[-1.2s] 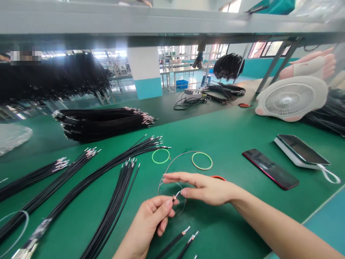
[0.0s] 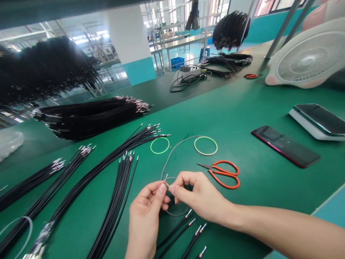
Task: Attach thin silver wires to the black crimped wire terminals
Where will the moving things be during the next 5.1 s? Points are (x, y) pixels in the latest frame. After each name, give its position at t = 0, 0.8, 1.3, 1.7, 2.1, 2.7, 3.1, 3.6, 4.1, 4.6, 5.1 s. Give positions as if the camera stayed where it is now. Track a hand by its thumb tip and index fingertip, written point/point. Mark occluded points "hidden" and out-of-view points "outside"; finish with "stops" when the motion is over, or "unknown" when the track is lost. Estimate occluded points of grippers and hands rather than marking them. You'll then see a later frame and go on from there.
orange-handled scissors: (222, 173) (222, 173) (222, 173) (222, 173) (222, 173) (222, 173) (222, 173) (222, 173) (222, 173) (222, 173) (222, 180)
small bunch of black crimped wires: (174, 234) (174, 241) (175, 236) (176, 238) (177, 238) (178, 235) (182, 232) (182, 232) (184, 232) (184, 228) (178, 229)
left hand: (168, 184)/(165, 182) (165, 184)/(165, 183) (169, 188)/(161, 182) (173, 189)/(171, 187) (167, 185)/(168, 188) (170, 189)/(172, 193) (173, 200)/(180, 196) (174, 203)/(183, 198) (176, 203)/(186, 201) (178, 196)/(185, 196) (186, 190)/(185, 193)
right hand: (169, 185)/(176, 196) (171, 183)/(177, 194) (171, 182)/(174, 191) (175, 184)/(178, 189) (173, 186)/(176, 193) (174, 182)/(172, 184) (179, 181)/(184, 198) (178, 189)/(186, 198) (179, 186)/(185, 200) (184, 191)/(185, 198) (203, 169)/(200, 173)

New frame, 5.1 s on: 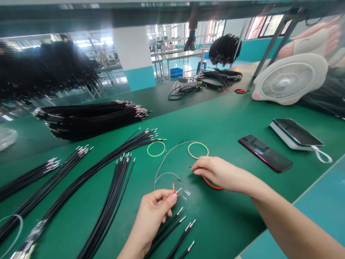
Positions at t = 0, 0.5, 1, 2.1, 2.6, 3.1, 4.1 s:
orange-handled scissors: (210, 181) (211, 177) (204, 196) (204, 194) (206, 181) (209, 167) (209, 167)
left hand: (179, 191)/(178, 195) (183, 194)/(182, 195) (186, 197)/(184, 197) (186, 199)/(185, 198) (177, 197)/(173, 184) (176, 199)/(170, 196) (176, 195)/(171, 198)
right hand: (195, 172)/(192, 176) (213, 180)/(198, 170) (199, 207)/(202, 192) (198, 193)/(201, 186) (199, 176)/(191, 172) (181, 207)/(181, 201) (181, 199)/(177, 201)

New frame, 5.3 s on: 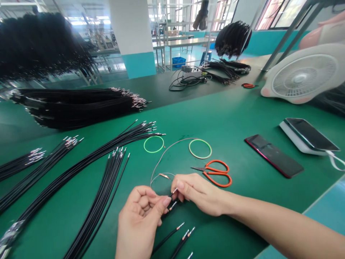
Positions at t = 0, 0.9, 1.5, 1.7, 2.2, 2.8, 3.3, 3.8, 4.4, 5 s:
small bunch of black crimped wires: (168, 235) (164, 224) (168, 232) (171, 232) (173, 229) (171, 224) (175, 229) (167, 209) stops
green ring spool of thin silver wire: (200, 149) (200, 149) (200, 149) (200, 149) (200, 149) (200, 149) (200, 149) (185, 150) (193, 161) (195, 165)
left hand: (168, 194)/(154, 193) (166, 189)/(154, 189) (169, 189)/(173, 201) (172, 195)/(176, 205) (173, 201)/(178, 207) (179, 203)/(180, 204) (175, 200)/(179, 213) (152, 184)/(144, 178) (135, 179)/(131, 182) (140, 179)/(133, 179)
right hand: (176, 182)/(176, 198) (172, 191)/(171, 195) (174, 186)/(175, 195) (175, 190)/(178, 199) (175, 191)/(181, 200) (174, 191)/(180, 203) (174, 184)/(182, 197) (188, 140)/(190, 149) (196, 141)/(188, 154) (191, 145)/(189, 156)

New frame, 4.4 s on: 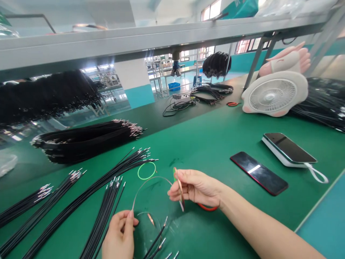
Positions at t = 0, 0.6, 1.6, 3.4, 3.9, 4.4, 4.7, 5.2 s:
green ring spool of thin silver wire: (179, 189) (181, 192) (161, 186) hidden hidden hidden hidden hidden
tangle of silver and copper wire strips: hidden hidden hidden hidden (114, 45) (99, 54) (86, 75) (98, 112)
right hand: (179, 169)/(177, 181) (177, 173)/(178, 183) (151, 202)/(158, 192) unknown

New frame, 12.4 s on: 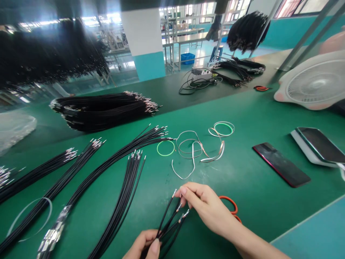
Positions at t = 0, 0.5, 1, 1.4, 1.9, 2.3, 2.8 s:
small bunch of black crimped wires: (168, 225) (172, 221) (172, 221) (174, 219) (176, 217) (179, 216) (181, 214)
right hand: (180, 186)/(177, 199) (177, 181)/(179, 192) (181, 185)/(176, 183) (180, 188)/(177, 180) (180, 179)/(178, 188) (179, 184)/(180, 193) (178, 183)/(184, 192)

